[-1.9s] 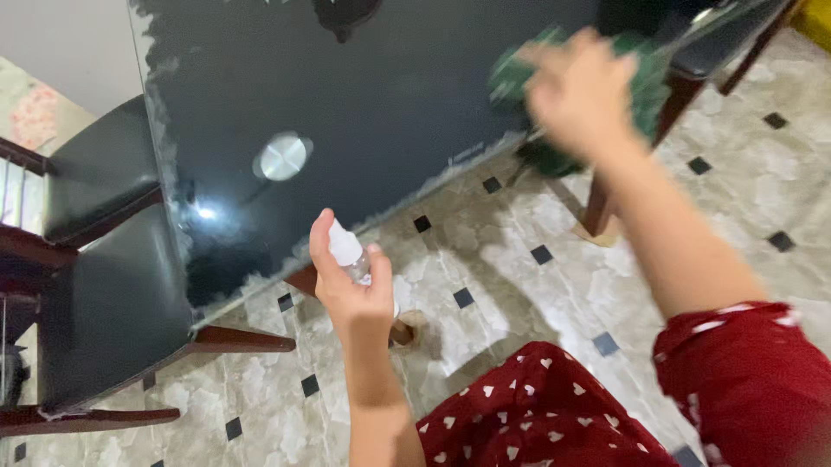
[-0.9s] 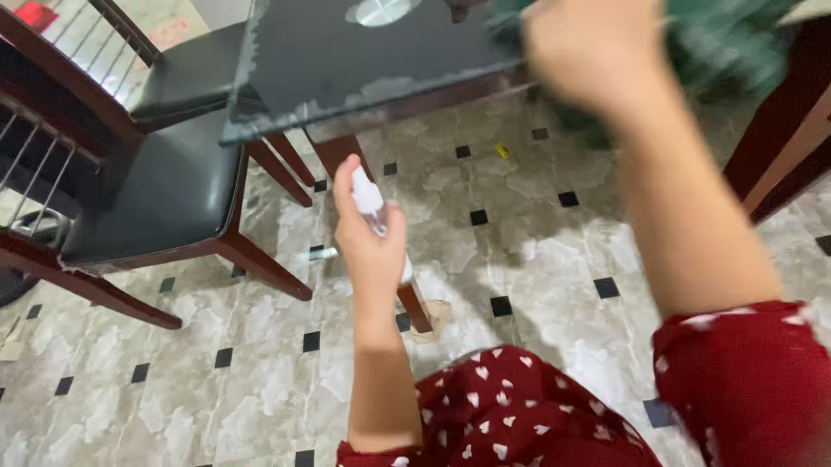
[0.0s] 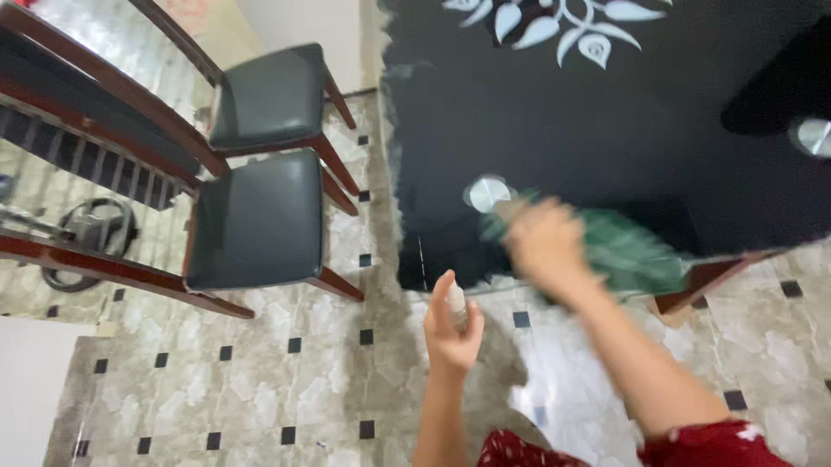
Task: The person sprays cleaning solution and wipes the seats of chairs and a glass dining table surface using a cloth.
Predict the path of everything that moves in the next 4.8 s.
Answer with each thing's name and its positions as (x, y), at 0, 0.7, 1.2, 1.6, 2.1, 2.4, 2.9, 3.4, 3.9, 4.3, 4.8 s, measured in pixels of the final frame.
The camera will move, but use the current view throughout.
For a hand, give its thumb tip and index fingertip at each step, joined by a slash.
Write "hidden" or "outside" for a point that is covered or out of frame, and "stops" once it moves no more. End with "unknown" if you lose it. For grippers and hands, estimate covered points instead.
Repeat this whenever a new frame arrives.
small white spray bottle: (456, 306) (396, 262) (426, 171) (436, 148) (399, 142) (379, 144) (368, 132) (387, 101) (406, 56) (406, 24) outside
green checked cloth: (604, 249) (609, 253) (597, 248) (570, 252) (502, 232) (525, 218) (531, 214) (537, 193) (499, 140) (520, 96) (482, 65)
left hand: (472, 304)/(450, 275) (411, 266)/(394, 226) (437, 178)/(427, 141) (446, 159)/(445, 122) (405, 153)/(419, 117) (385, 153)/(400, 121) (375, 140)/(386, 111) (393, 108)/(408, 80) (415, 66)/(428, 35) (409, 35)/(421, 8) outside
right hand: (516, 242)/(529, 220) (545, 226)/(553, 196) (551, 229)/(563, 198) (533, 229)/(554, 203) (459, 179)/(480, 160) (517, 146)/(543, 129) (522, 144)/(554, 130) (520, 132)/(553, 117) (456, 110)/(479, 90) (494, 62)/(520, 41) (440, 43)/(456, 42)

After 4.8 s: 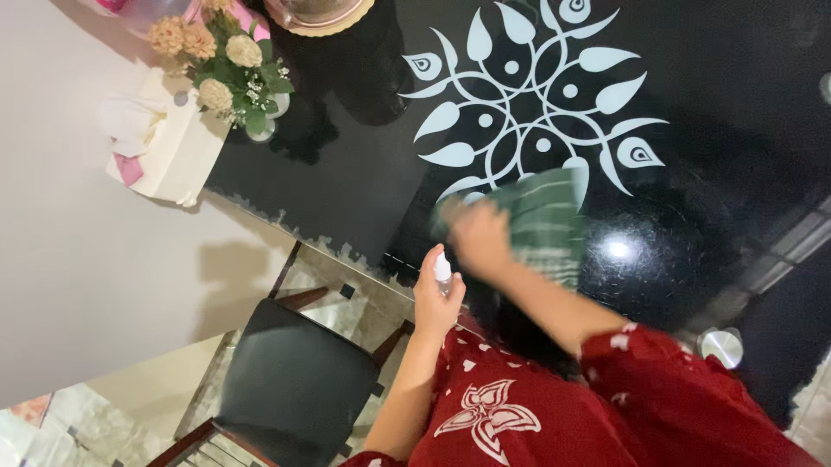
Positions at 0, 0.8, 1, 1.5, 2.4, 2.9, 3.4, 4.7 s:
small white spray bottle: (443, 276) (394, 262) (383, 265) (415, 236) (485, 124) (499, 132) (429, 119) (327, 128)
green checked cloth: (530, 230) (511, 151) (461, 216) (520, 223) (746, 219) (684, 245) (660, 157) (409, 46)
left hand: (457, 273)/(440, 244) (408, 258)/(385, 234) (396, 258)/(372, 234) (429, 230)/(406, 204) (495, 131)/(490, 98) (508, 142)/(512, 108) (440, 122)/(436, 85) (342, 126)/(316, 106)
right hand: (462, 241)/(468, 225) (461, 131)/(463, 101) (402, 252)/(388, 231) (457, 252)/(446, 218) (707, 185)/(760, 168) (634, 209)/(679, 191) (613, 121)/(648, 91) (357, 89)/(340, 55)

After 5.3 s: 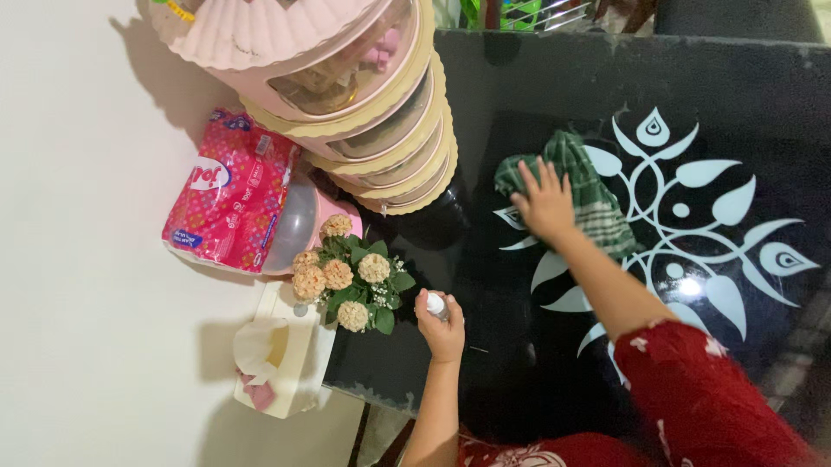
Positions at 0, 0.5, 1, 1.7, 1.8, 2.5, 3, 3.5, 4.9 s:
small white spray bottle: (438, 307) (450, 313) (436, 346) (429, 338) (445, 298) (478, 173) (472, 148) (483, 127) (461, 109)
green checked cloth: (574, 192) (649, 232) (578, 255) (525, 276) (607, 248) (583, 163) (581, 106) (597, 76) (521, 71)
left hand: (451, 300)/(423, 292) (461, 307)/(434, 291) (446, 336)/(419, 323) (440, 327)/(414, 308) (457, 292)/(435, 270) (486, 169)/(469, 146) (479, 145)/(462, 121) (491, 126)/(471, 97) (466, 109)/(446, 87)
right hand: (506, 203)/(511, 170) (578, 231)/(593, 199) (503, 263)/(508, 230) (483, 299)/(471, 273) (556, 254)/(560, 226) (526, 181)/(514, 157) (523, 102)/(533, 68) (547, 72)/(563, 40) (462, 85)/(464, 51)

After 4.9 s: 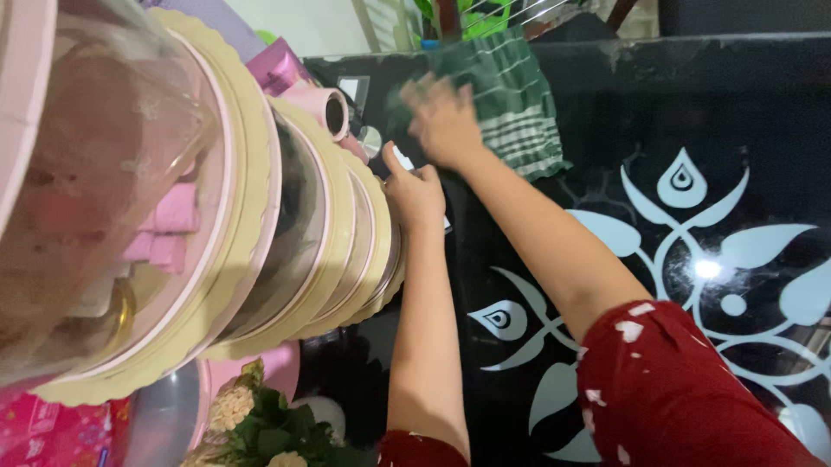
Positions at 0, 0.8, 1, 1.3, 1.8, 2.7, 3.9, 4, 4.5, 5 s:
small white spray bottle: (413, 170) (471, 214) (463, 237) (444, 292) (425, 358) (416, 462) (524, 466) (556, 459) outside outside
green checked cloth: (491, 104) (666, 120) (584, 196) (586, 190) (529, 251) (483, 348) (670, 404) (726, 405) outside outside
left hand: (420, 169)/(389, 143) (481, 216)/(455, 177) (477, 242)/(446, 204) (456, 289)/(424, 252) (437, 349)/(403, 317) (431, 450)/(399, 418) (543, 458)/(524, 415) (577, 456)/(560, 413) outside/(755, 445) outside
right hand: (415, 129)/(410, 86) (589, 118)/(609, 72) (496, 263)/(477, 227) (503, 214)/(495, 176) (450, 303)/(435, 263) (422, 407)/(394, 373) (574, 415)/(572, 370) (629, 419)/(629, 373) outside outside

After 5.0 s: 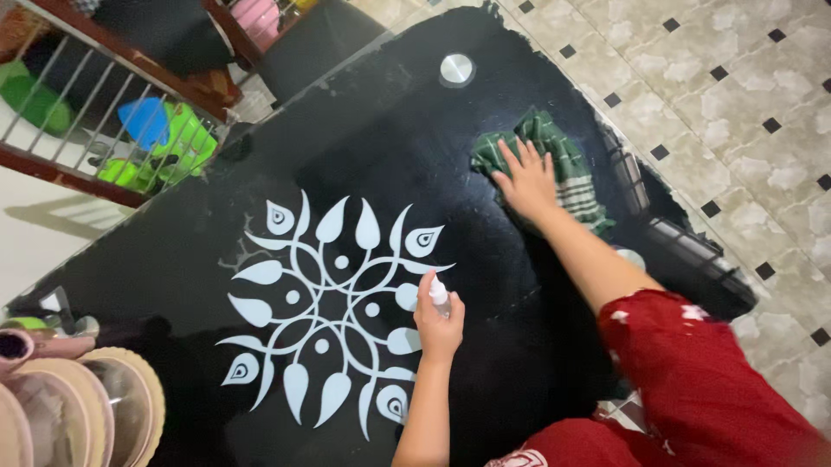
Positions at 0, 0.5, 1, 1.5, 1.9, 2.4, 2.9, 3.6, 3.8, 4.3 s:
small white spray bottle: (440, 298) (466, 188) (461, 174) (454, 178) (398, 157) (401, 185) (393, 286) (370, 404) (357, 442) outside
green checked cloth: (545, 170) (623, 198) (542, 106) (531, 83) (464, 67) (436, 71) (466, 123) (438, 296) (421, 257) (393, 332)
left hand: (453, 295)/(432, 271) (475, 187)/(456, 163) (471, 171)/(448, 145) (462, 173)/(436, 149) (406, 155)/(377, 133) (408, 182)/(378, 161) (403, 280)/(374, 261) (381, 395)/(348, 377) (367, 433)/(334, 416) outside
right hand: (492, 180)/(499, 145) (566, 195)/(580, 161) (498, 128)/(490, 97) (484, 99)/(478, 70) (433, 97)/(421, 71) (389, 103)/(379, 70) (417, 161)/(407, 129) (419, 364)/(388, 344) (376, 292)/(361, 261) (352, 366)/(338, 334)

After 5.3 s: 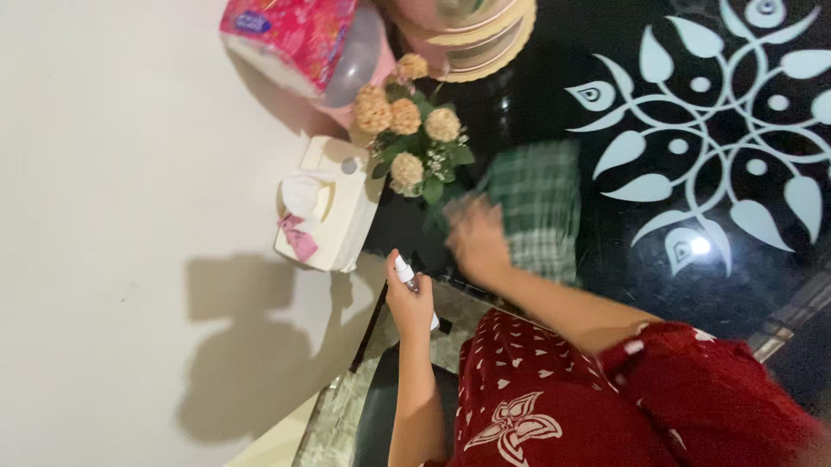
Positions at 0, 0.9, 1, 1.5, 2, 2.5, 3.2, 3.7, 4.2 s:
small white spray bottle: (410, 280) (421, 286) (430, 283) (535, 258) (678, 306) (796, 360) outside outside outside
green checked cloth: (521, 211) (549, 227) (657, 179) (750, 252) outside outside outside outside outside
left hand: (420, 274)/(396, 250) (431, 280)/(406, 255) (442, 275)/(418, 249) (549, 255)/(533, 221) (694, 310)/(684, 272) (818, 363)/(809, 322) outside outside outside
right hand: (449, 238)/(450, 204) (508, 261)/(502, 226) (596, 200)/(607, 168) (667, 244)/(696, 211) outside outside outside outside outside

